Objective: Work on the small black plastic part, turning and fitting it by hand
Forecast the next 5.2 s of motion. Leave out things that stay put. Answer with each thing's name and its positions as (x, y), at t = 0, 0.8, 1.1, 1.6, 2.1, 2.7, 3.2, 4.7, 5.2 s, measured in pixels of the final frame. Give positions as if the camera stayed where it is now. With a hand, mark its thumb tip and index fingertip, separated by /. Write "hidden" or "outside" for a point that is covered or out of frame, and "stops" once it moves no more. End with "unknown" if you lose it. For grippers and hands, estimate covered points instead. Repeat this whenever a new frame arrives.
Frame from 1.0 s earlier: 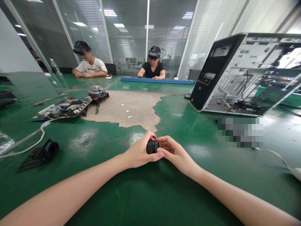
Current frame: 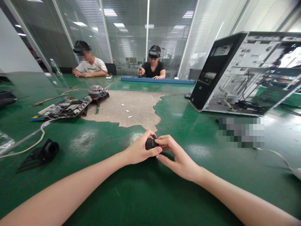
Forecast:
right hand: (160, 155)/(155, 145) (159, 149)/(157, 143) (158, 150)/(155, 141) (158, 149)/(156, 139) (159, 149)/(156, 143) stops

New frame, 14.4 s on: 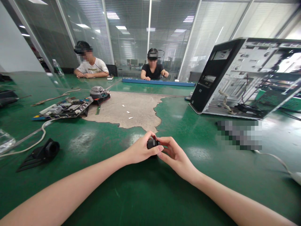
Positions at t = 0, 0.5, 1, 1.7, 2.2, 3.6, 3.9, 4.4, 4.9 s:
small black plastic part: (152, 144) (153, 147) (154, 149) stops
left hand: (163, 148)/(158, 141) (163, 155)/(157, 141) (163, 160)/(158, 142) stops

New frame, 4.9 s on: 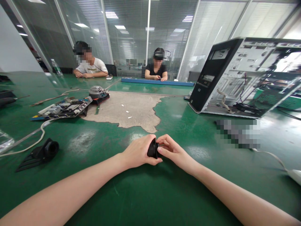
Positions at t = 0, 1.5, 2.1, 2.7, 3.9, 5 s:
right hand: (159, 148)/(158, 144) (159, 155)/(158, 144) (158, 150)/(157, 144) (158, 148)/(155, 144) (158, 152)/(157, 145) (159, 149)/(160, 146)

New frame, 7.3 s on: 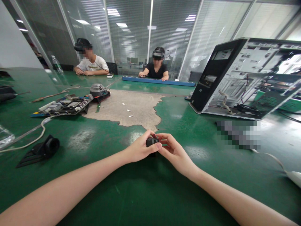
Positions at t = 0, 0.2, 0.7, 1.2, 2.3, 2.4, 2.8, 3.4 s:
left hand: (162, 145)/(158, 140) (162, 144)/(158, 139) (161, 144)/(158, 139) (162, 146)/(158, 140) (160, 155)/(158, 139) (160, 157)/(158, 140) (160, 160)/(157, 140) (160, 160)/(157, 140)
right hand: (159, 147)/(157, 138) (159, 150)/(156, 139) (158, 148)/(156, 138) (159, 148)/(158, 141) (159, 153)/(157, 140) (161, 150)/(157, 141) stops

